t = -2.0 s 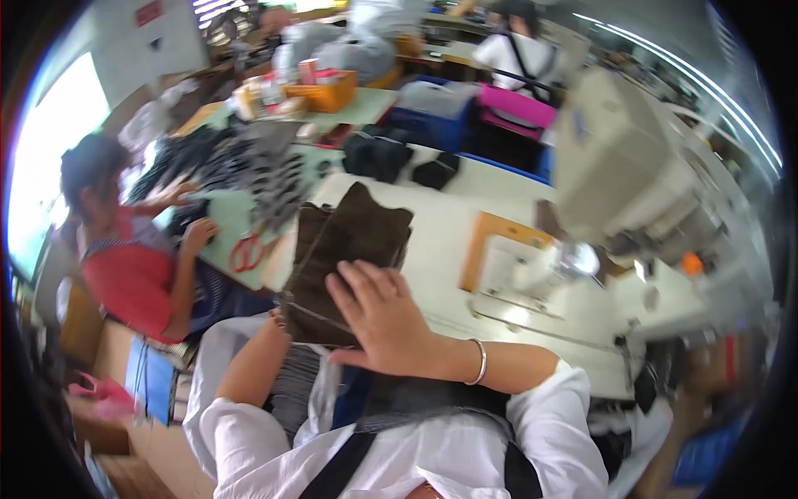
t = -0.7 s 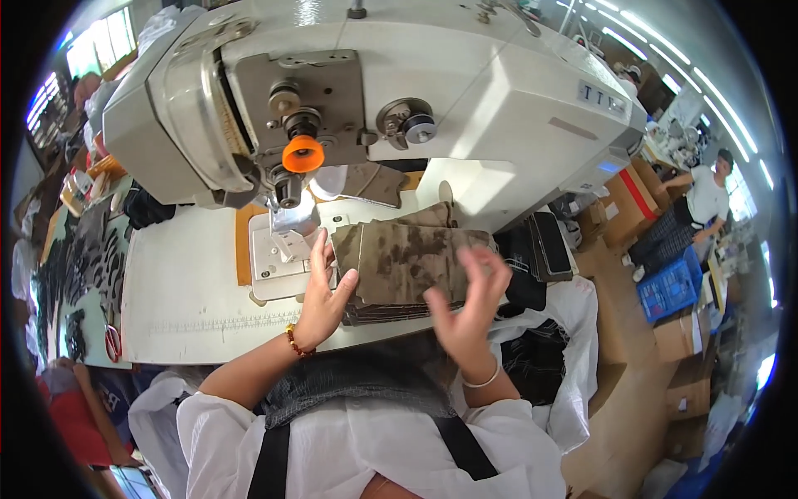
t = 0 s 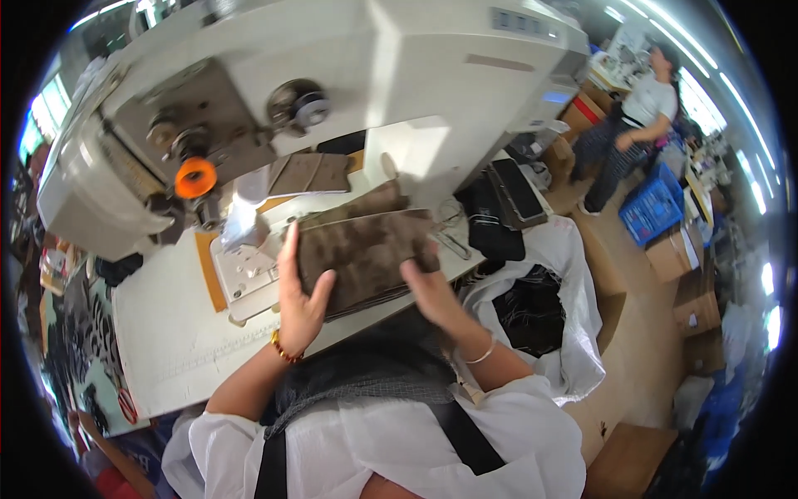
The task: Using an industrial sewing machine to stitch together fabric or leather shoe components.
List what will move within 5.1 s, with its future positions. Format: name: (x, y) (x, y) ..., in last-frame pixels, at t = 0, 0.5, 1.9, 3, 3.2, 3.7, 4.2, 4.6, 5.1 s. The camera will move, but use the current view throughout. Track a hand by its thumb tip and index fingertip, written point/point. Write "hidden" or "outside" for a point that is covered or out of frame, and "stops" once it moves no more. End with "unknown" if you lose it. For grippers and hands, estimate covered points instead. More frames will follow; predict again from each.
stack of brown camouflage fabric pieces: (364, 259) (340, 256) stops
bundle of black label patches: hidden hidden (539, 157) (466, 313) (462, 313) (457, 321) (446, 323) (434, 320) (359, 369)
white elastic band: hidden hidden hidden (457, 322) (453, 321) (465, 305) (457, 302) (451, 303) (461, 233)
left hand: (326, 274)/(288, 226) (272, 285)/(247, 244) (392, 367)/(408, 338) (459, 340)/(468, 300) (453, 340)/(462, 298) (445, 344)/(460, 310) (437, 342)/(450, 313) (424, 341)/(439, 311) (345, 383)/(369, 346)
right hand: (401, 263)/(404, 236) (451, 221)/(458, 218) (531, 160)/(534, 153) (474, 333)/(483, 326) (473, 329)/(479, 326) (489, 303)/(490, 304) (477, 302)/(477, 301) (466, 313)/(468, 311) (465, 234)/(466, 232)

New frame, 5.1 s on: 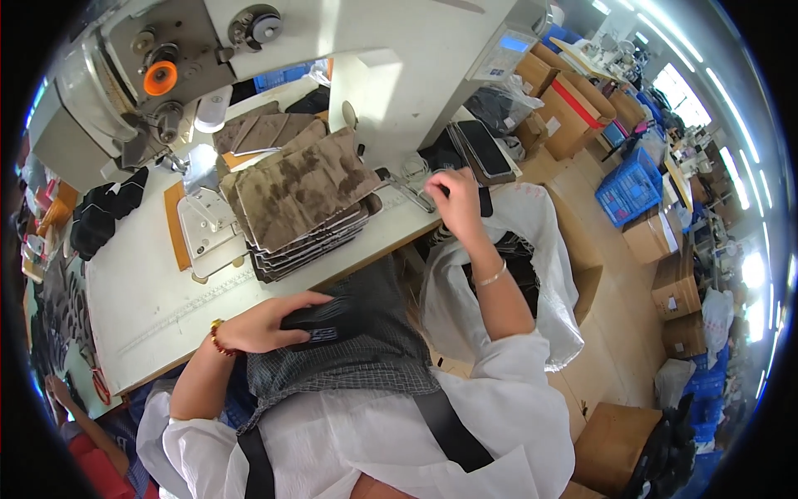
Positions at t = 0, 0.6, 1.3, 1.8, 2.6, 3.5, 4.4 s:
bundle of black label patches: (319, 324) (174, 287) (172, 282) (180, 278) (191, 280) stops
brown camouflage fabric piece: hidden hidden hidden hidden (307, 183) (295, 172) (274, 170)
left hand: (305, 341)/(329, 299) (176, 299)/(183, 275) (181, 288)/(156, 273) (182, 277)/(177, 283) (201, 298)/(194, 275) (196, 290)/(193, 289) (196, 288)/(189, 284)
right hand: (430, 190)/(431, 188) (381, 192)/(380, 185) (312, 214)/(299, 184) (314, 229)/(290, 196) (306, 237)/(266, 197) (314, 218)/(265, 185) (295, 201)/(251, 173)

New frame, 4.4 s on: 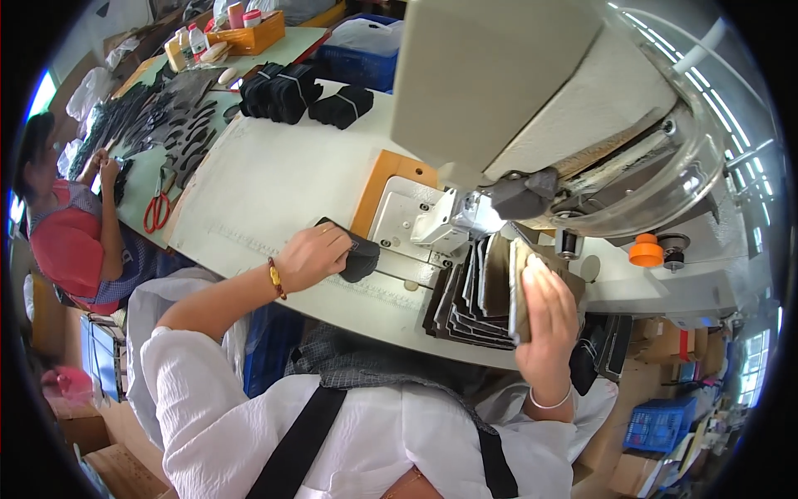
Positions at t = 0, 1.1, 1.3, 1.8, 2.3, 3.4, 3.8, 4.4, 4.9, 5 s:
brown camouflage fabric piece: (534, 281) (479, 260) (493, 258) (525, 249) (525, 271) (523, 279) (519, 293) (450, 236) (519, 289) (510, 275)
black label patch: hidden hidden (364, 217) (380, 223) (346, 249) (345, 248) (341, 245) (339, 237) (343, 243) (356, 247)
left hand: (344, 257)/(343, 250) (339, 251)/(351, 235) (338, 216)/(353, 207) (358, 228)/(374, 212) (321, 258)/(342, 245) (317, 263)/(340, 244) (314, 257)/(335, 241) (319, 241)/(330, 232) (315, 230)/(343, 213) (339, 232)/(370, 213)
right hand: (522, 313)/(520, 268) (490, 280)/(473, 236) (497, 274)/(490, 237) (527, 272)/(522, 255) (515, 285)/(521, 259) (512, 289)/(520, 265) (479, 307)/(485, 272) (436, 312)/(425, 272) (477, 315)/(476, 275) (474, 293)/(471, 253)

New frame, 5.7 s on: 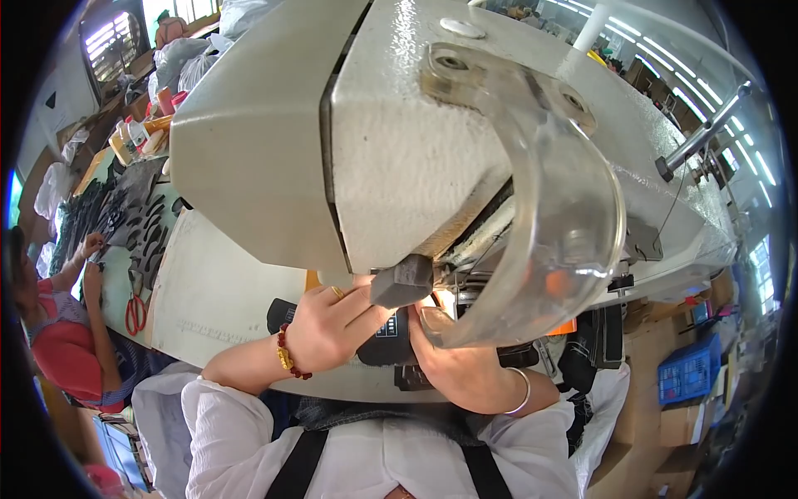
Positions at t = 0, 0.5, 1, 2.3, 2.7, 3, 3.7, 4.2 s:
black label patch: (384, 337) (385, 343) (384, 340) (381, 334) (378, 333) (373, 328) (366, 327) (372, 330)
left hand: (372, 313)/(386, 298) (374, 308)/(381, 302) (362, 309)/(370, 307) (371, 304)/(381, 293) (372, 303)/(382, 292) (368, 300)/(383, 283) (347, 311)/(375, 298) (362, 318)/(377, 307)
right hand: (426, 341)/(403, 299) (434, 332)/(410, 298) (431, 330)/(407, 302) (431, 343)/(419, 315) (429, 337)/(415, 309) (429, 327)/(408, 305) (422, 344)/(418, 339) (421, 346)/(416, 334)

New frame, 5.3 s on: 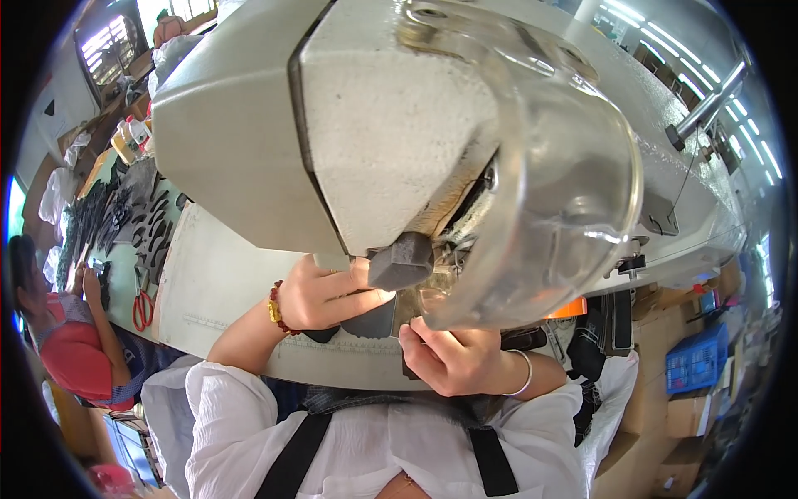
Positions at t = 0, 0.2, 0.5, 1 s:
right hand: (417, 333)/(412, 337) (419, 334)/(412, 332) (411, 338)/(404, 329) (422, 322)/(398, 311)

